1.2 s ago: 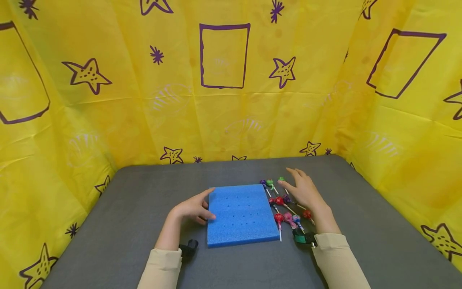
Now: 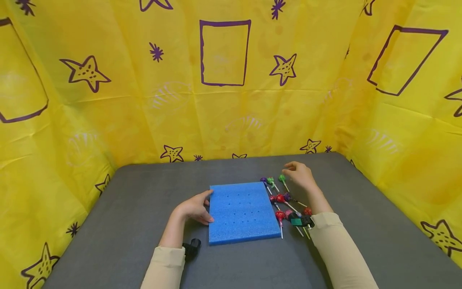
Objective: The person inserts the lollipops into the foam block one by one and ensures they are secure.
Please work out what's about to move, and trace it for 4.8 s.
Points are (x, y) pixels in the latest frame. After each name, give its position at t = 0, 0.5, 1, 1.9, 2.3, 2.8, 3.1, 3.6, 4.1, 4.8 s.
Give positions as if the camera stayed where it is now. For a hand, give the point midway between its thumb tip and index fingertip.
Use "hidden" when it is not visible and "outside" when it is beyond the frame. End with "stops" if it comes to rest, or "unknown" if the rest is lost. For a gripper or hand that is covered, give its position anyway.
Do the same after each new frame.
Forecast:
green and red lollipop: (283, 180) (283, 180) (282, 181) (282, 179) (283, 173) (283, 168) (279, 166) (274, 164) (265, 167) (247, 175)
right hand: (283, 169) (281, 172) (278, 176) (281, 175) (281, 169) (280, 163) (276, 161) (271, 161) (262, 163) (243, 172)

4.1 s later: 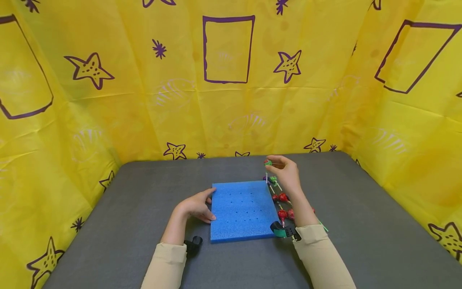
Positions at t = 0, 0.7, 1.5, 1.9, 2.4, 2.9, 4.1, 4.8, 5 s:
green and red lollipop: (268, 166) (249, 173) (237, 179) (235, 181) stops
right hand: (265, 162) (246, 170) (233, 177) (231, 179) stops

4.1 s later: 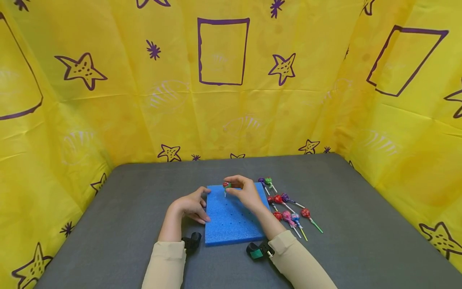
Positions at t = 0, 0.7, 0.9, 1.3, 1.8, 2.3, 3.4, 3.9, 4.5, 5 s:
green lollipop: (269, 182) (269, 182) (269, 182) (269, 182) (269, 182) (269, 182) (269, 182) (269, 183) (268, 180) (269, 169)
right hand: (222, 185) (225, 185) (225, 184) (230, 181) (246, 172) (266, 169) (271, 184) (271, 185) (273, 179) (274, 172)

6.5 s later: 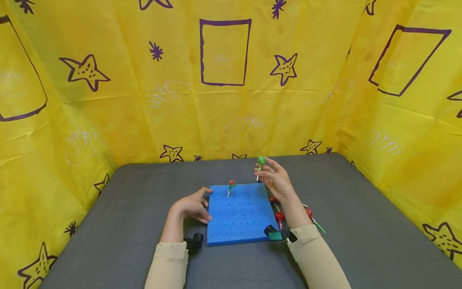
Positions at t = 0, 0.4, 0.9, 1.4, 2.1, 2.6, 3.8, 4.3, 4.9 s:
green lollipop: (261, 163) (254, 165) (248, 170) (245, 176) (244, 179) (243, 181) (240, 185) stops
right hand: (259, 165) (251, 166) (244, 171) (239, 178) (239, 182) (238, 183) (236, 187) (235, 186) (237, 180)

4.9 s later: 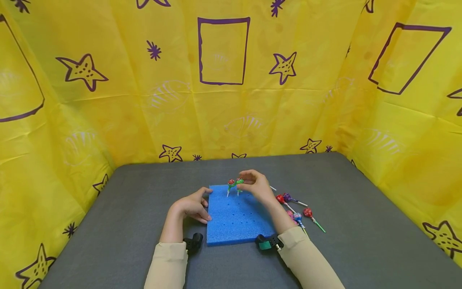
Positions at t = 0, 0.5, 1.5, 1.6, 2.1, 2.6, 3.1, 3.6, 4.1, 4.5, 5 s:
purple lollipop: (262, 180) (262, 180) (262, 180) (262, 180) (262, 180) (262, 180) (262, 181) (261, 178) (263, 170) (262, 163) (258, 164)
right hand: (237, 180) (256, 170) (268, 179) (268, 180) (267, 183) (267, 184) (267, 186) (267, 183) (267, 175) (263, 171) (257, 172)

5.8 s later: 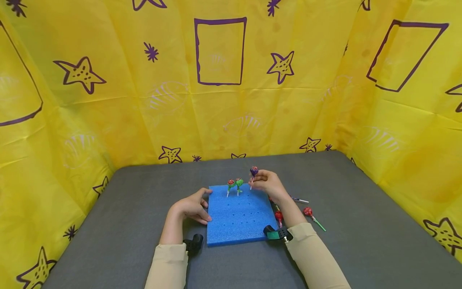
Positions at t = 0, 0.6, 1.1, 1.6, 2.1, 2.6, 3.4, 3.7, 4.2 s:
purple lollipop: (254, 172) (251, 177) (251, 180) (249, 182) stops
right hand: (249, 181) (246, 186) (245, 189) (246, 191) (246, 191) (246, 191) (247, 187) (250, 185) (266, 181)

